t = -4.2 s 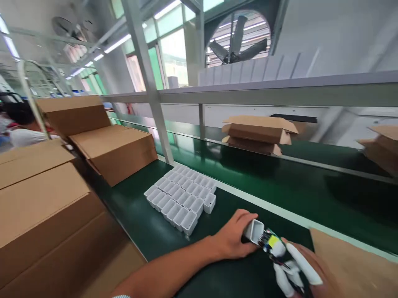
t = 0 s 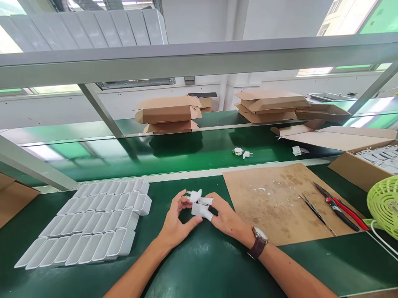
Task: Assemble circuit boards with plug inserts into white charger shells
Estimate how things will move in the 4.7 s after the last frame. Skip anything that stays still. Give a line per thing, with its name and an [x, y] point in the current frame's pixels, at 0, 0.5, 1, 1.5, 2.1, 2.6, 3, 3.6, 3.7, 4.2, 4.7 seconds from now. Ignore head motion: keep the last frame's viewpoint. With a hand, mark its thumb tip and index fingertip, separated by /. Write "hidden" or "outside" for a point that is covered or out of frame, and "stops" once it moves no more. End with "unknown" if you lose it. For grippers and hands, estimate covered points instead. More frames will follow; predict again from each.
white charger shell: [200, 210] [201, 211] [195, 205] [202, 197] [214, 202] [216, 203] [204, 193] [212, 188] stops
circuit board with plug insert: [195, 197] [196, 198] [204, 191] [206, 188] [217, 186] [212, 187] [213, 184] [212, 178] stops
circuit board with plug insert: [243, 152] [243, 152] [243, 152] [243, 152] [243, 152] [243, 152] [243, 152] [243, 152] [243, 152] [243, 152] [172, 157]
left hand: [198, 215]/[186, 193] [200, 218]/[188, 196] [195, 212]/[186, 192] [206, 202]/[199, 180] [214, 208]/[208, 190] [214, 209]/[211, 191] [204, 198]/[199, 181] [204, 203]/[201, 182] [199, 207]/[198, 187] [156, 205]/[159, 196] [162, 212]/[168, 200]
right hand: [203, 208]/[198, 203] [203, 202]/[195, 207] [203, 204]/[196, 203] [212, 194]/[210, 187] [220, 187]/[205, 194] [218, 188]/[201, 201] [219, 188]/[210, 184] [239, 175]/[233, 169] [238, 174]/[234, 167] [193, 162]/[194, 159] [188, 159]/[187, 158]

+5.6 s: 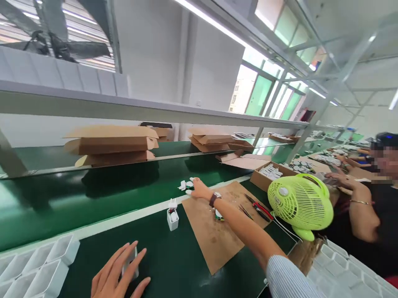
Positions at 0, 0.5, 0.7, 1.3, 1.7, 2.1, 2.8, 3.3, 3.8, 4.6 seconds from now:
white charger shell: [130, 262] [136, 260] [138, 258] [132, 250] [140, 246] [138, 254] [147, 251] [146, 257] stops
circuit board with plug insert: [187, 185] [194, 184] [204, 211] [158, 248] [163, 248] [169, 234] [163, 245] [159, 256] stops
right hand: [186, 188]/[188, 184] [200, 180]/[197, 174] [205, 208]/[197, 200] [165, 260]/[165, 249] [172, 250]/[164, 244] [169, 242]/[161, 224] [171, 247]/[162, 235] [171, 254]/[158, 244] [169, 253]/[157, 242] [170, 252]/[157, 236]

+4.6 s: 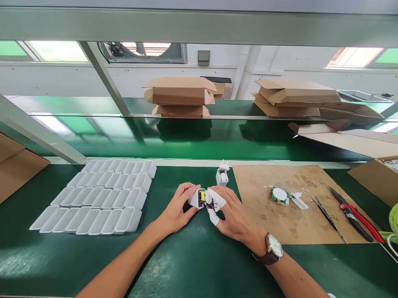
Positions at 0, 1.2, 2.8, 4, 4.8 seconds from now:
white charger shell: [195, 199] [196, 203] [196, 202] [204, 202] [193, 186]
circuit board with plug insert: [205, 198] [200, 201] [202, 201] [199, 190] [189, 176]
left hand: [196, 204]/[200, 186] [204, 207]/[201, 181] [202, 204]/[201, 184] [201, 209]/[197, 189] [195, 191]/[185, 177]
right hand: [216, 206]/[207, 189] [209, 210]/[201, 198] [214, 211]/[209, 209] [209, 195]/[199, 195] [231, 182]/[228, 172]

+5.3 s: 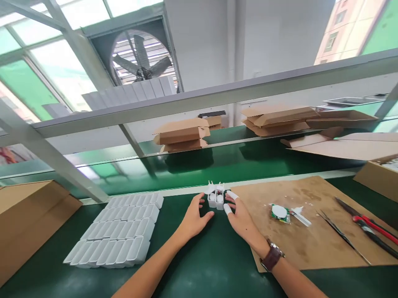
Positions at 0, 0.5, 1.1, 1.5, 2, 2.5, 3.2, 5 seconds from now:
circuit board with plug insert: [281, 214] [281, 214] [277, 213] [217, 235] [214, 229] [211, 223] [205, 220] hidden
white charger shell: [159, 201] [163, 197] [198, 220] [193, 218] [198, 218] [196, 220] [197, 223] hidden
left hand: [209, 210]/[204, 193] [162, 200]/[160, 205] [200, 229]/[196, 227] [194, 226]/[193, 210] [202, 234]/[196, 203] [200, 238]/[193, 205] [195, 228]/[194, 207] unknown
right hand: [225, 205]/[224, 192] [226, 203]/[222, 189] [280, 219]/[275, 216] [217, 224]/[214, 225] unknown

